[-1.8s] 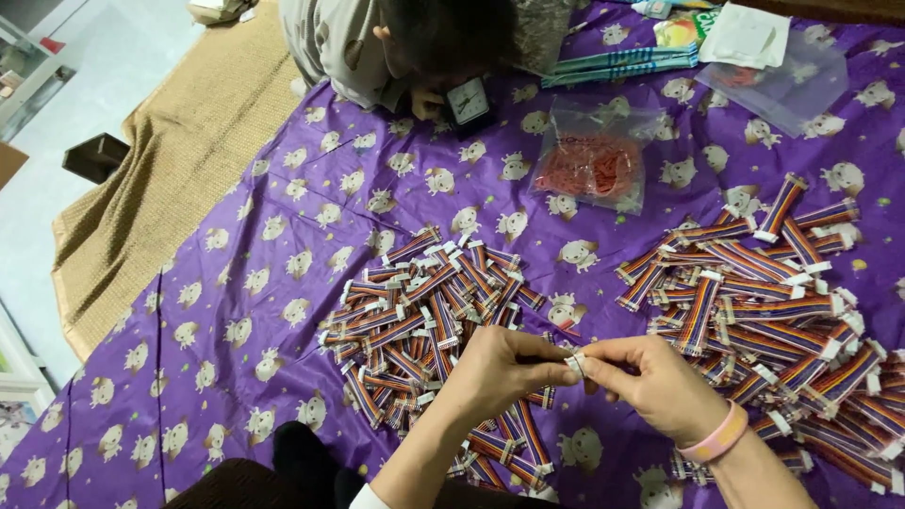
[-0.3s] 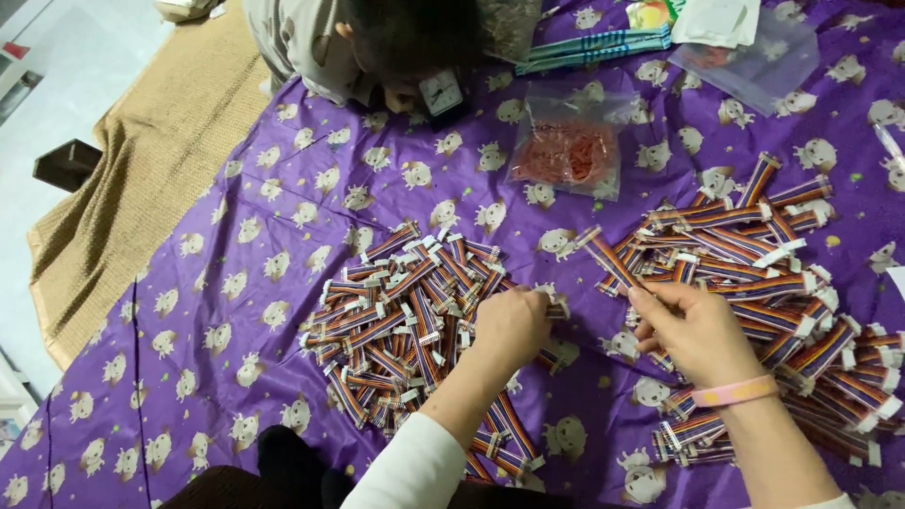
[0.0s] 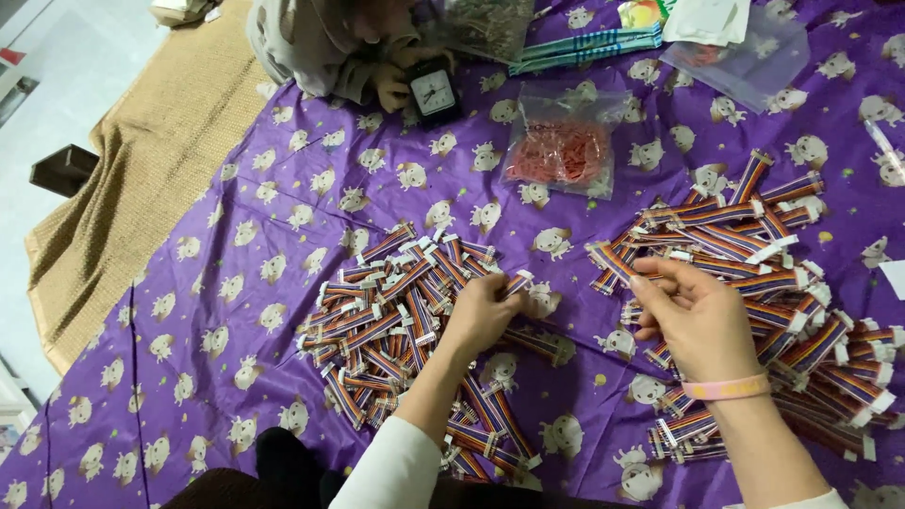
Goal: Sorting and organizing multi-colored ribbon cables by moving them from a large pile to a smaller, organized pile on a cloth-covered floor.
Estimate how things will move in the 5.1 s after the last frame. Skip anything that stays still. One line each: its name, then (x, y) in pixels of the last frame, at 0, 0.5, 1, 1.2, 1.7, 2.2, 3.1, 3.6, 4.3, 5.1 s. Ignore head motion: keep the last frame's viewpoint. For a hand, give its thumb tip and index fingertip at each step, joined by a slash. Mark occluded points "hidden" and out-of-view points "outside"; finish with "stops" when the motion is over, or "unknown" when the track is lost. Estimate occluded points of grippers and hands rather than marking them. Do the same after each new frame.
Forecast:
rainbow ribbon cable with white connector: (512, 286) (529, 310) (540, 326) (529, 322) (523, 348) (528, 360) (524, 366) (524, 369) (523, 391) (533, 340)
rainbow ribbon cable: (617, 264) (559, 337) (561, 354) (562, 356) (556, 367) hidden hidden hidden (674, 299) (727, 298)
rainbow ribbon cable: hidden hidden hidden hidden hidden hidden hidden hidden (524, 348) (535, 370)
left hand: (526, 300)/(525, 305) (539, 327)/(547, 317) (548, 339)/(552, 302) (557, 343)/(555, 335) (539, 369)/(544, 341) (530, 372)/(545, 334) (555, 398)/(546, 339) (542, 383)/(542, 360) (536, 425)/(526, 412) (536, 331)/(526, 337)
right hand: (637, 288)/(630, 269) (575, 323)/(564, 326) (573, 348)/(564, 355) (577, 337)/(564, 341) (570, 362)/(556, 332) (560, 357)/(547, 357) (564, 361)/(549, 357) (560, 374)/(543, 367) (770, 263)/(762, 277) (580, 361)/(566, 356)

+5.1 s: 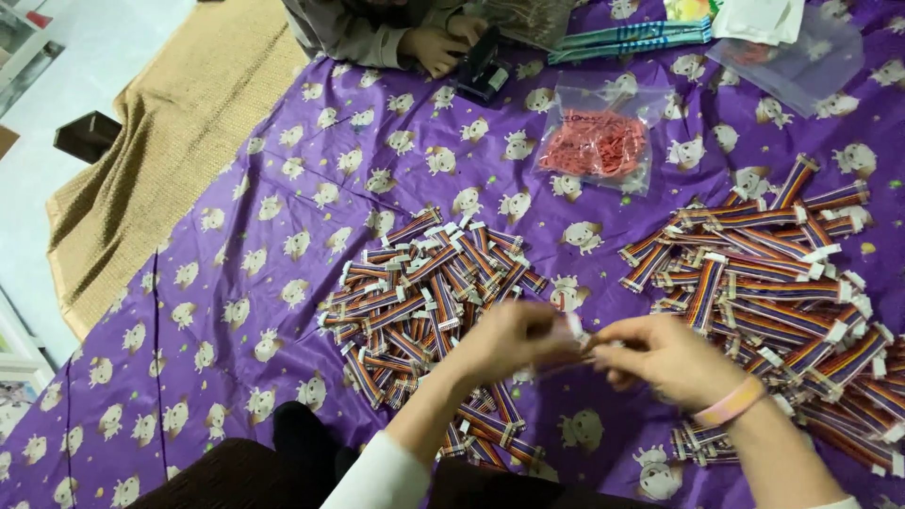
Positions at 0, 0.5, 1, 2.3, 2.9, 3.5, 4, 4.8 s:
rainbow ribbon cable with white connector: (561, 329) (566, 322) (572, 314) (551, 355) (534, 338) (538, 346) (550, 356) (555, 360)
rainbow ribbon cable: (563, 359) (577, 364) (595, 342) hidden (574, 346) (567, 381) (562, 407) (580, 405)
left hand: (566, 320)/(554, 326) (551, 296)/(543, 292) (563, 332)/(573, 303) (565, 363)/(566, 332) (554, 347)/(560, 330) (552, 366)/(556, 352) (555, 376)/(564, 357) (560, 367)/(565, 335)
right hand: (609, 353)/(594, 347) (609, 341)/(595, 344) (621, 318)/(607, 336) (577, 348)/(576, 345) (586, 339)/(572, 315) (585, 354)/(570, 344) (596, 367)/(578, 366) (598, 344)/(581, 342)

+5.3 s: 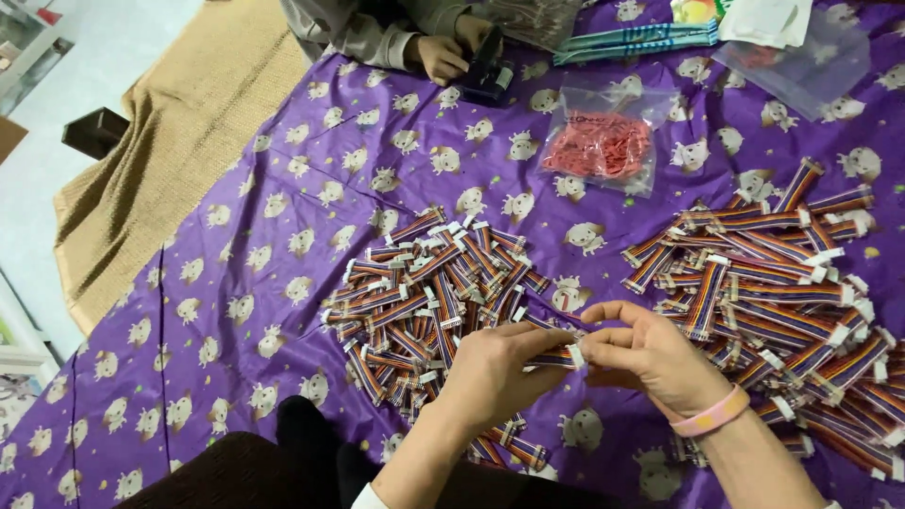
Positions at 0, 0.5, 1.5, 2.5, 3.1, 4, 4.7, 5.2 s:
rainbow ribbon cable with white connector: (554, 356) (552, 358) (545, 333) (548, 278) (520, 276) (558, 334) (563, 344) (569, 346)
rainbow ribbon cable: hidden hidden hidden (614, 274) (612, 303) hidden hidden hidden
left hand: (557, 375)/(569, 334) (558, 368)/(571, 331) (572, 371)/(549, 333) (562, 292)/(553, 286) (554, 293)/(549, 283) (571, 354)/(596, 317) (578, 354)/(580, 335) (588, 360)/(584, 341)
right hand: (588, 349)/(579, 326) (581, 350)/(572, 363) (680, 303)/(676, 307) (665, 294)/(656, 285) (640, 299)/(635, 290) (590, 324)/(585, 337) (593, 339)/(581, 351) (590, 346)/(571, 349)

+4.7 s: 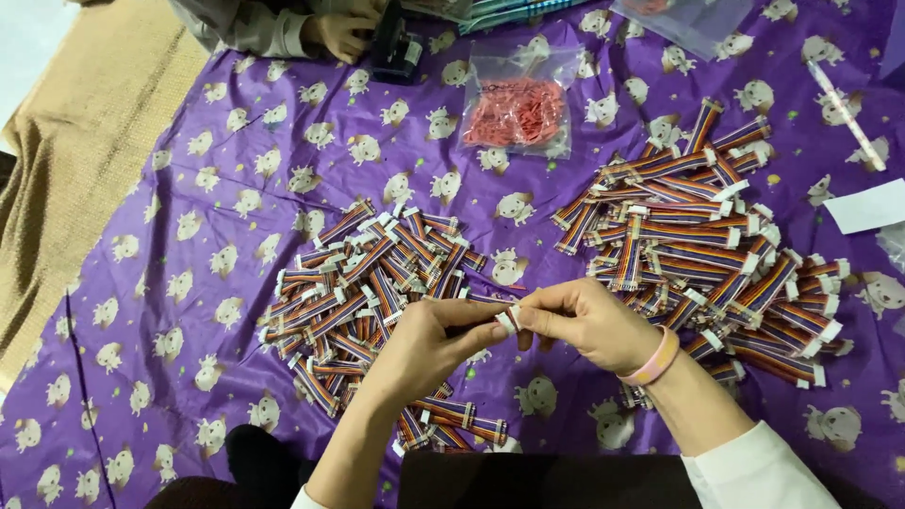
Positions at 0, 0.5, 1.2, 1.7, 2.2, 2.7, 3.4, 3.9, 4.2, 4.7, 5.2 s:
rainbow ribbon cable with white connector: (486, 327) (493, 328) (472, 288) (459, 262) (456, 272) (453, 282) (495, 302) (509, 323) (508, 331) (499, 322) (501, 330)
rainbow ribbon cable: (464, 418) (464, 418) (455, 400) (526, 272) (589, 231) (545, 288) (528, 353) hidden hidden hidden hidden
left hand: (500, 335)/(503, 315) (511, 339)/(508, 319) (446, 412)/(450, 392) (496, 274)/(496, 269) (510, 281)/(518, 261) (487, 293)/(490, 282) (523, 321)/(521, 292) (515, 342)/(528, 299) (520, 341)/(533, 293) (537, 345)/(526, 286) (524, 342)/(523, 321)
right hand: (517, 316)/(509, 329) (516, 323)/(500, 329) (709, 209)/(734, 192) (563, 288)/(552, 282) (623, 224)/(625, 221) (568, 280)/(557, 254) (525, 309)/(517, 307) (536, 307)/(534, 292) (529, 313)/(532, 328) (539, 313)/(528, 322) (530, 332)/(520, 342)

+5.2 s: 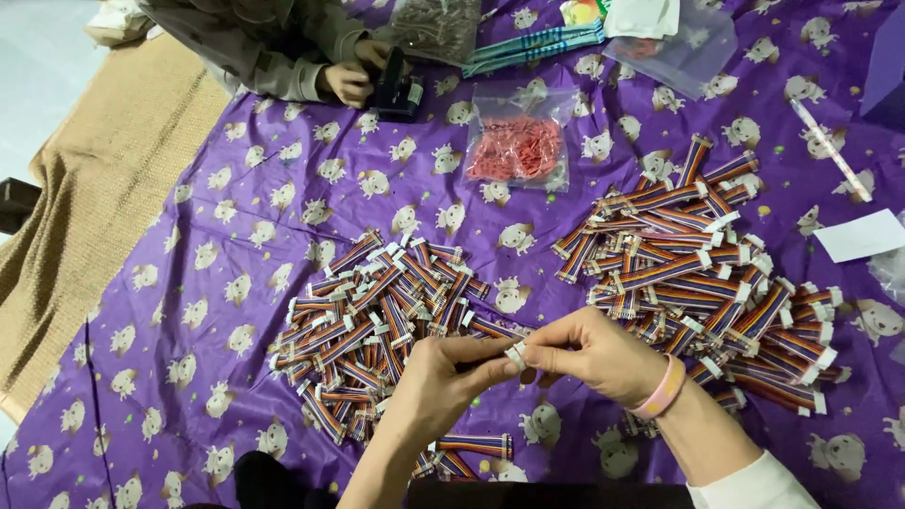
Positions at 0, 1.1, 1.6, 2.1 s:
clear bag of red rubber bands: (518, 143) (412, 181) (461, 140) (476, 137)
right hand: (526, 365)/(517, 374) (458, 191)/(440, 192) (470, 169)/(464, 143) (493, 148)/(494, 145)

